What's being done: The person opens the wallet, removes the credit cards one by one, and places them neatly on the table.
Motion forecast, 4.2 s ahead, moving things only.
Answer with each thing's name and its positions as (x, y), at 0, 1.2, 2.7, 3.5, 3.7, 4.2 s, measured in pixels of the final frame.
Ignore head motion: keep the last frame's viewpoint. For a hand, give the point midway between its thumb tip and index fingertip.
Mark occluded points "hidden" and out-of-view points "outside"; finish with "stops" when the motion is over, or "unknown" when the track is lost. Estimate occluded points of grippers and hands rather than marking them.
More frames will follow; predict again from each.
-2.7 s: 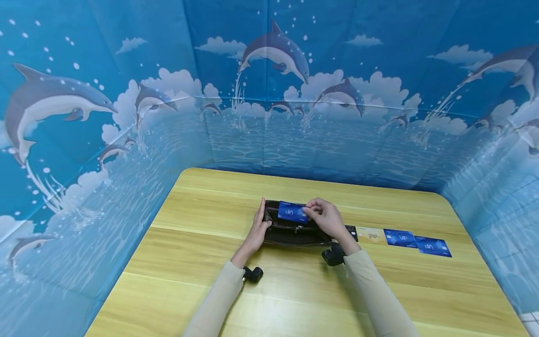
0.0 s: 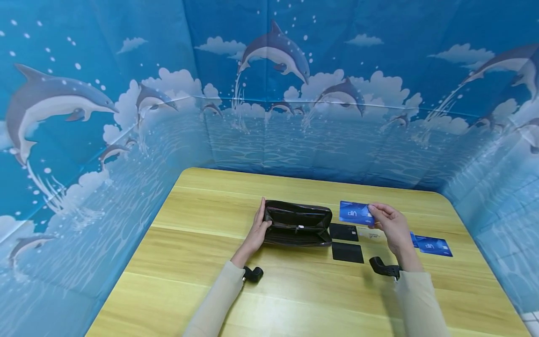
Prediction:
blue VIP card: (357, 213) (385, 249) (381, 252) stops
right hand: (376, 206) (404, 243) (400, 248) (400, 248) (398, 241) (336, 217)

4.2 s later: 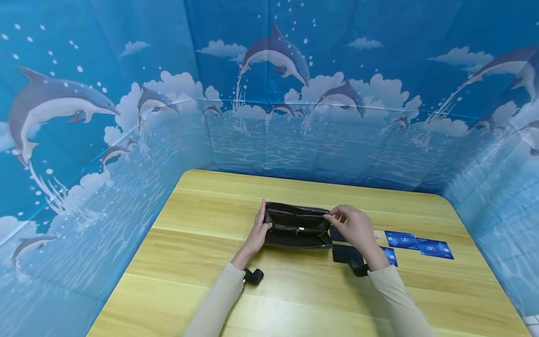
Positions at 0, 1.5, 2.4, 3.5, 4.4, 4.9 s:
right hand: (337, 218) (317, 216) stops

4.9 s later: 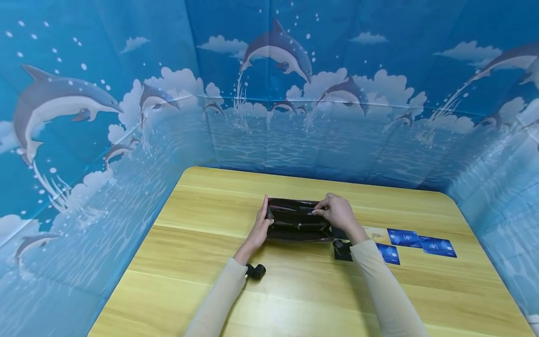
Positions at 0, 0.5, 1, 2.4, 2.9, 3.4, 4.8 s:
black Vip card: (303, 212) (306, 211) (308, 212) (315, 211) (325, 210) (333, 211) (351, 207)
right hand: (322, 212) (322, 213) (324, 212) (329, 209) (337, 208) (345, 204) (366, 207)

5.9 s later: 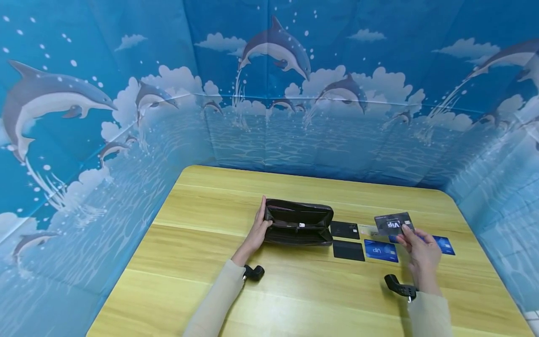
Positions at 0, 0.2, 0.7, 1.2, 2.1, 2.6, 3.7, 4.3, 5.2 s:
black Vip card: (394, 224) (407, 234) (419, 247) (420, 252) (416, 255) stops
right hand: (415, 226) (429, 235) (441, 248) (442, 253) (438, 257) (438, 260) (438, 260) (402, 226) (325, 213)

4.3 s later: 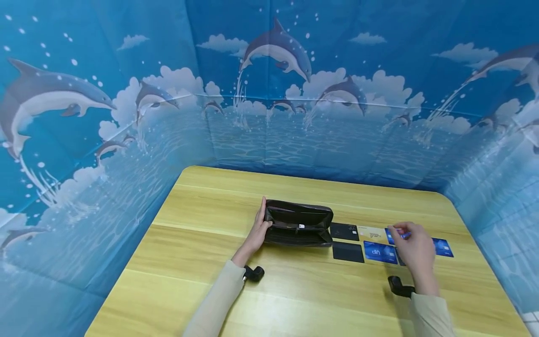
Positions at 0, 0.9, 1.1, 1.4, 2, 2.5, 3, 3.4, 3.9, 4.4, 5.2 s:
right hand: (401, 228) (325, 214) (323, 215) (322, 213) (325, 213) (325, 217) (325, 217) (324, 216) (325, 216) (325, 215) (324, 211)

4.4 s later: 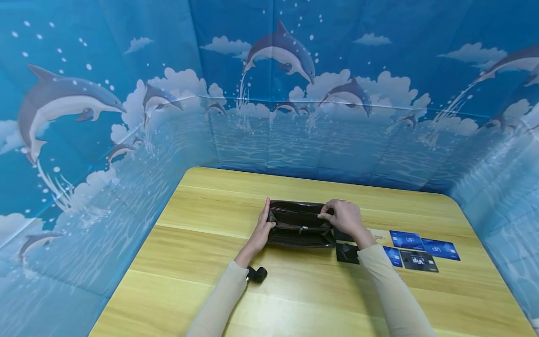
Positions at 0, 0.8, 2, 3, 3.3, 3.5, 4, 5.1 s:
plain black card: hidden hidden (314, 215) (314, 214) (313, 213) (314, 211) (319, 208) (344, 204)
right hand: (329, 217) (328, 213) (327, 217) (325, 209) (325, 206) (326, 204) (331, 200) (356, 201)

